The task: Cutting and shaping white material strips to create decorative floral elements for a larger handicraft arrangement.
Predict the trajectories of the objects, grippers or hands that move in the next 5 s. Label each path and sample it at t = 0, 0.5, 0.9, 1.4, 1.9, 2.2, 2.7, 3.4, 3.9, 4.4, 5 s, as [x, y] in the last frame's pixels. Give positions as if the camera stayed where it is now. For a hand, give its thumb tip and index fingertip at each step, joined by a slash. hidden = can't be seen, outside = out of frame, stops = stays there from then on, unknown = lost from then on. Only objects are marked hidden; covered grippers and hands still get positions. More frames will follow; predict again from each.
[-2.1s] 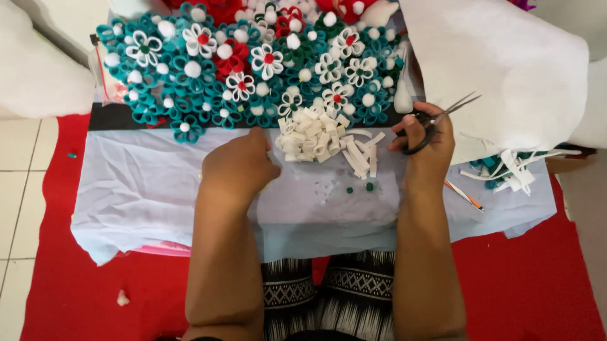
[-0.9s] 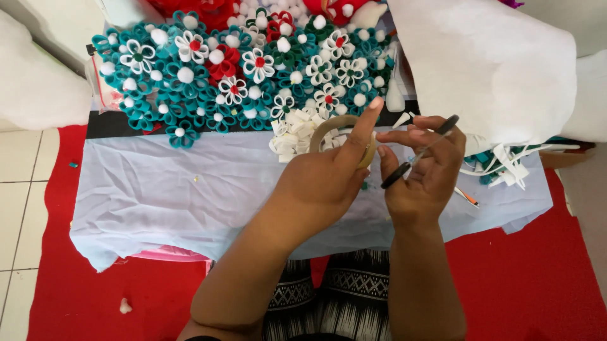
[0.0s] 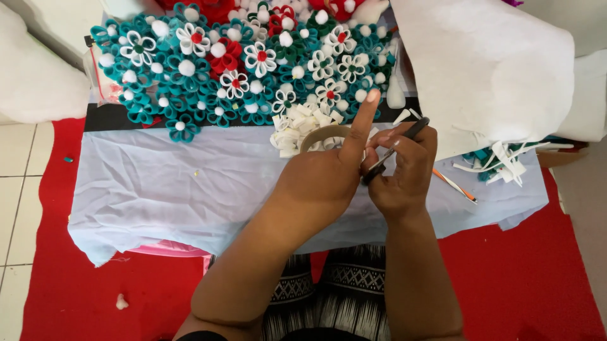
black-handled scissors: [393, 150] [392, 148] [388, 146] [396, 150] [402, 146] [403, 148] [432, 145] [432, 151] [455, 150] [454, 147] [431, 155]
yellow tape roll: [330, 150] [327, 147] [327, 148] [333, 144] [334, 136] [333, 130] [354, 125] [368, 143] [383, 140] [376, 140] [363, 138]
left hand: [364, 155]/[365, 97] [357, 152]/[363, 94] [356, 159]/[371, 98] [357, 156]/[376, 97] [360, 156]/[382, 96] [361, 149]/[374, 120] [363, 139]/[370, 114] [372, 172]/[401, 112] [383, 179]/[405, 108] [391, 159]/[415, 104] [376, 156]/[377, 89]
right hand: [370, 149]/[389, 139] [363, 147]/[386, 133] [368, 149]/[383, 136] [372, 157]/[403, 129] [373, 155]/[410, 125] [374, 149]/[409, 128] [386, 141]/[426, 130] [390, 150]/[423, 140] [417, 136]/[467, 133] [414, 142]/[466, 129] [396, 152]/[442, 139]

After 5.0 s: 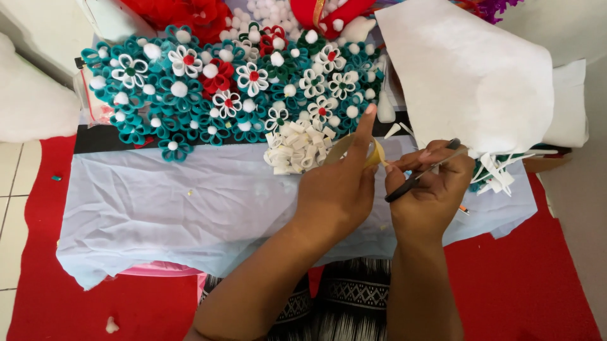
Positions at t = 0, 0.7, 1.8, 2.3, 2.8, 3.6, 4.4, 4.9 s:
black-handled scissors: [422, 172] [439, 177] [421, 159] [415, 152] [378, 203] [361, 200] [359, 200] [367, 183]
yellow tape roll: [356, 157] [341, 151] [338, 215] [327, 214] [299, 205] [301, 212] [295, 210] [263, 172]
small piece of yellow tape: hidden hidden hidden hidden hidden hidden [346, 169] [283, 120]
left hand: [369, 174]/[368, 111] [369, 183]/[368, 152] [361, 217]/[376, 161] [352, 207]/[375, 156] [321, 199]/[344, 144] [325, 206]/[351, 158] [320, 207]/[345, 158] [278, 184]/[278, 116]
right hand: [389, 170]/[432, 158] [404, 160]/[451, 160] [388, 155]/[428, 142] [375, 150]/[419, 133] [362, 224]/[364, 201] [349, 227]/[351, 202] [348, 230]/[347, 203] [352, 211]/[350, 177]

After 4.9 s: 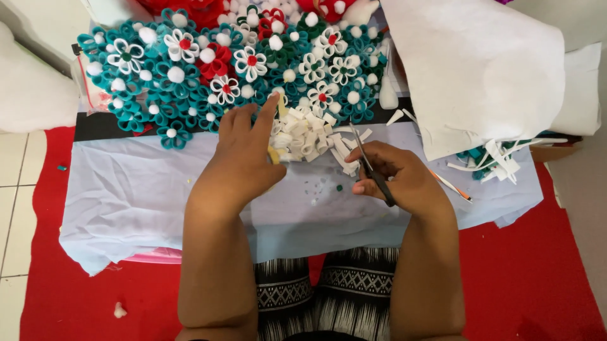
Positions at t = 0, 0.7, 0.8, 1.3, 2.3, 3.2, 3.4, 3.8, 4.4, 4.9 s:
black-handled scissors: [368, 167] [377, 147] [373, 149] [308, 155] [327, 111] [349, 108] [347, 110] [388, 106] [345, 113] [327, 128]
yellow tape roll: [262, 156] [258, 157] [261, 157] [268, 154] [257, 140] [242, 153] [232, 158] [227, 164] stops
small piece of yellow tape: [282, 102] [265, 94] [267, 94] [273, 91] [253, 83] [240, 89] [246, 83] [282, 55] [290, 64] [283, 63]
left hand: [277, 169]/[276, 98] [268, 182]/[259, 92] [269, 180]/[259, 91] [271, 180]/[267, 88] [264, 165]/[245, 79] [250, 177]/[233, 87] [260, 151]/[241, 77] [285, 76]/[274, 48] [295, 105]/[285, 58] [283, 103]/[273, 55]
right hand: [352, 196]/[351, 161] [353, 166]/[357, 137] [342, 166]/[353, 134] [297, 158]/[301, 139] [301, 120]/[314, 81] [325, 112]/[347, 89] [322, 117]/[340, 91] [362, 118]/[371, 89] [321, 117]/[332, 94] [308, 137]/[308, 112]

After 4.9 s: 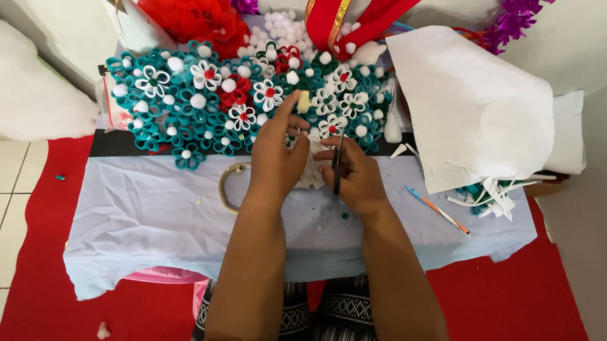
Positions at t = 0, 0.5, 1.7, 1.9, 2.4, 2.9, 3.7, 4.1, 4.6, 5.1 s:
black-handled scissors: [338, 161] [396, 156] [375, 157] [358, 169] [351, 168] [347, 169] [390, 166] [399, 165] [394, 162] [344, 170]
small piece of yellow tape: [303, 101] [302, 115] [324, 134] [326, 131] [314, 127] [322, 128] [354, 166] [360, 163] [359, 160] [330, 135]
left hand: [300, 136]/[296, 93] [303, 121]/[298, 106] [317, 131]/[322, 124] [323, 136]/[326, 125] [312, 137]/[316, 117] [314, 132]/[317, 125] [351, 169]/[359, 132] [348, 163]/[349, 128] [350, 160]/[359, 134] [329, 138]/[323, 116]
right hand: [319, 168]/[322, 145] [361, 165]/[377, 134] [345, 170]/[361, 145] [334, 173]/[343, 152] [329, 176]/[337, 157] [329, 179]/[336, 162] [359, 163]/[377, 153] [367, 160]/[387, 157] [366, 155]/[384, 153] [330, 181]/[337, 172]

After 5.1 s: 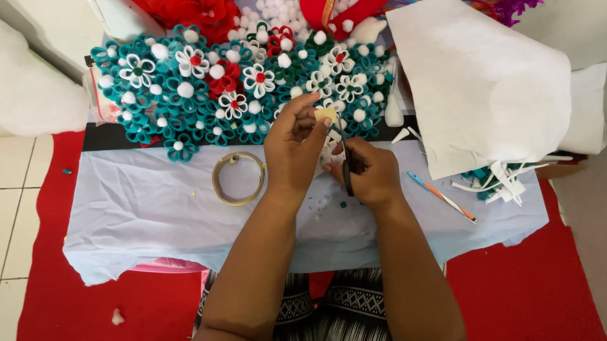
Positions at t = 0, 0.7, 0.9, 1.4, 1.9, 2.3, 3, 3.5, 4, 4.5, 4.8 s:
black-handled scissors: [345, 153] [348, 154] [348, 155] [347, 155] [348, 155] [349, 153] [355, 151] [348, 164] [365, 164] [365, 149] [365, 152]
small piece of yellow tape: [326, 117] [335, 120] [335, 118] [335, 119] [334, 119] [334, 119] [329, 112] [332, 94] [342, 97] [339, 122] [334, 103]
left hand: [326, 120]/[318, 96] [338, 125]/[336, 108] [339, 126]/[337, 108] [337, 123]/[334, 107] [337, 125]/[334, 109] [337, 124]/[335, 109] [330, 122]/[329, 99] [328, 125]/[311, 89] [336, 132]/[322, 88] [342, 127]/[315, 87] [339, 124]/[340, 106]
right hand: [330, 166]/[337, 157] [333, 164]/[339, 153] [333, 164]/[339, 153] [334, 162]/[338, 153] [333, 161]/[339, 152] [332, 160]/[338, 151] [337, 158]/[342, 145] [331, 180]/[335, 164] [364, 186]/[345, 175] [339, 155]/[354, 134] [341, 158]/[353, 142]

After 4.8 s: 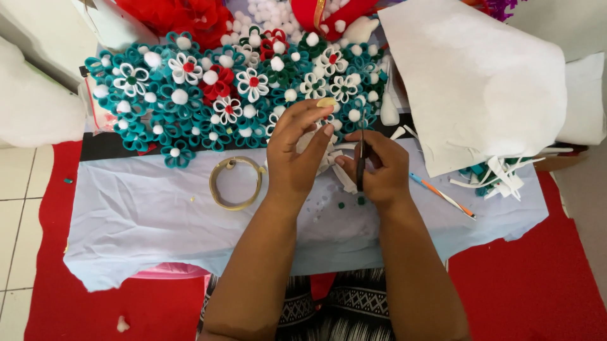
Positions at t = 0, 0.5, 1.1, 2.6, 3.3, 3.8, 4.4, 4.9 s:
black-handled scissors: [360, 152] [352, 153] [349, 152] [348, 151] [348, 147] [347, 154] [340, 154] [350, 160]
small piece of yellow tape: [326, 103] [338, 124] [330, 121] [336, 125] [333, 124] [318, 99] [315, 91] [328, 99]
left hand: [332, 124]/[332, 106] [330, 127]/[321, 101] [325, 122]/[312, 99] [331, 127]/[322, 104] [327, 126]/[318, 104] [301, 109]/[299, 92] [320, 122]/[300, 87] [320, 129]/[308, 87]
right hand: [336, 158]/[348, 141] [330, 162]/[341, 146] [329, 165]/[339, 149] [332, 161]/[338, 146] [331, 159]/[337, 146] [329, 164]/[335, 144] [323, 167]/[329, 149] [335, 181]/[336, 164]

